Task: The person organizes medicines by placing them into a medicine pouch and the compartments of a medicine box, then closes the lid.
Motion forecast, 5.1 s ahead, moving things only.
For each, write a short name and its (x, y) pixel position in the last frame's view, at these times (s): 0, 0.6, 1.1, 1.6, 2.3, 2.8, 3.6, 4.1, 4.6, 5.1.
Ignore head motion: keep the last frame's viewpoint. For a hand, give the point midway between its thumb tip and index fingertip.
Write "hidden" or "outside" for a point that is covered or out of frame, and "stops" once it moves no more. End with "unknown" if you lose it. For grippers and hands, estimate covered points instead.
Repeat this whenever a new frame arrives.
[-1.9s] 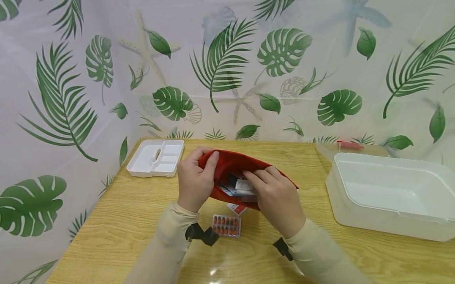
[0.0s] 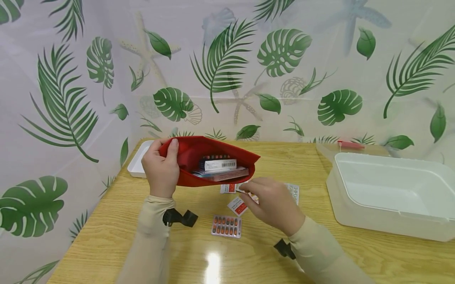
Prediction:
red zippered medicine pouch: (208, 162) (209, 162) (209, 162) (211, 162) (212, 163) (211, 163) (212, 164) (218, 166) (230, 175) (238, 180)
blister pack of red and dark capsules: (227, 226) (226, 226) (225, 226) (226, 229) (225, 228) (224, 226) (228, 220) (233, 192) (243, 171) (243, 172)
left hand: (188, 140) (189, 139) (190, 139) (192, 139) (192, 139) (191, 140) (193, 140) (200, 141) (216, 147) (226, 151)
right hand: (246, 189) (237, 217) (237, 220) (238, 222) (236, 219) (234, 212) (239, 209) (247, 190) (258, 173) (258, 173)

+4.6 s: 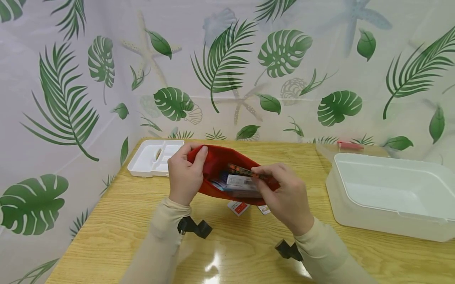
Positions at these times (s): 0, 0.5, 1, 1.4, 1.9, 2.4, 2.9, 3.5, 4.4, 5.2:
red zippered medicine pouch: (230, 175) (238, 180) (235, 177) (237, 177) (234, 175) (226, 167) (233, 170) (233, 170) (253, 173) (255, 172)
blister pack of red and dark capsules: (243, 170) (245, 172) (243, 173) (243, 175) (247, 168) (267, 161) stops
left hand: (216, 147) (226, 151) (225, 150) (229, 152) (222, 149) (204, 141) (213, 145) (209, 143) (226, 150) (223, 152)
right hand: (258, 173) (258, 172) (258, 172) (262, 173) (263, 167) (280, 156) (279, 157) (280, 162) (306, 145) (303, 147)

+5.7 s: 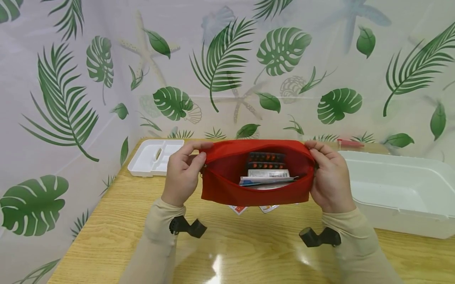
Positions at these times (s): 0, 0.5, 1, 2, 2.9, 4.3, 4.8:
red zippered medicine pouch: (257, 173) (257, 173) (253, 175) (246, 168) (253, 169) (253, 173) (254, 176)
left hand: (217, 148) (215, 145) (215, 149) (233, 157) (241, 159) (243, 158) (232, 153)
right hand: (307, 143) (313, 141) (307, 143) (237, 186) (251, 182) (255, 182) (257, 179)

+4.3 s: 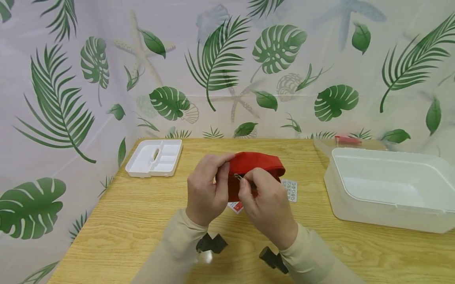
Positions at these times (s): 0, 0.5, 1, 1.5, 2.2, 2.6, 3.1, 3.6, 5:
red zippered medicine pouch: (249, 172) (250, 175) (244, 172) (238, 170) (227, 162) (228, 159) (236, 165) (234, 172) (229, 146)
left hand: (239, 157) (228, 152) (214, 146) (205, 142) (181, 138) (175, 138) (184, 134) (182, 139) (198, 138)
right hand: (251, 180) (253, 178) (256, 176) (268, 170) (289, 156) (301, 148) (301, 151) (293, 151) (303, 140)

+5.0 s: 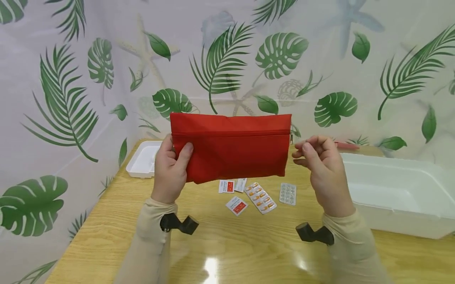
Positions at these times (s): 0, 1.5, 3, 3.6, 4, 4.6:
red zippered medicine pouch: (232, 148) (225, 156) (283, 136) (316, 150) (334, 171) (340, 187)
translucent white medicine box: (389, 195) (367, 194) (344, 196) stops
left hand: (202, 139) (213, 144) (252, 123) (283, 140) (295, 161) (301, 171)
right hand: (305, 144) (307, 176) (321, 128) (339, 134) (356, 156) (355, 174)

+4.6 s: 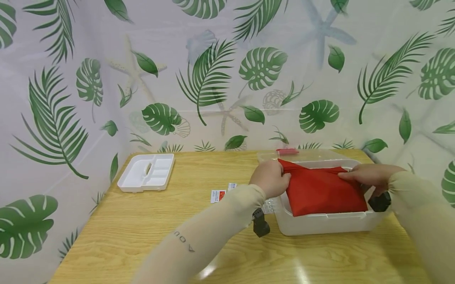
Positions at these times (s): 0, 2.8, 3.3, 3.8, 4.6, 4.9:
white compartment tray: (146, 172) (146, 172) (146, 172) (146, 171) (154, 171) (168, 174)
left hand: (286, 176) (287, 194) (243, 181) (181, 172) (172, 180) (188, 185)
right hand: (339, 176) (363, 167) unknown

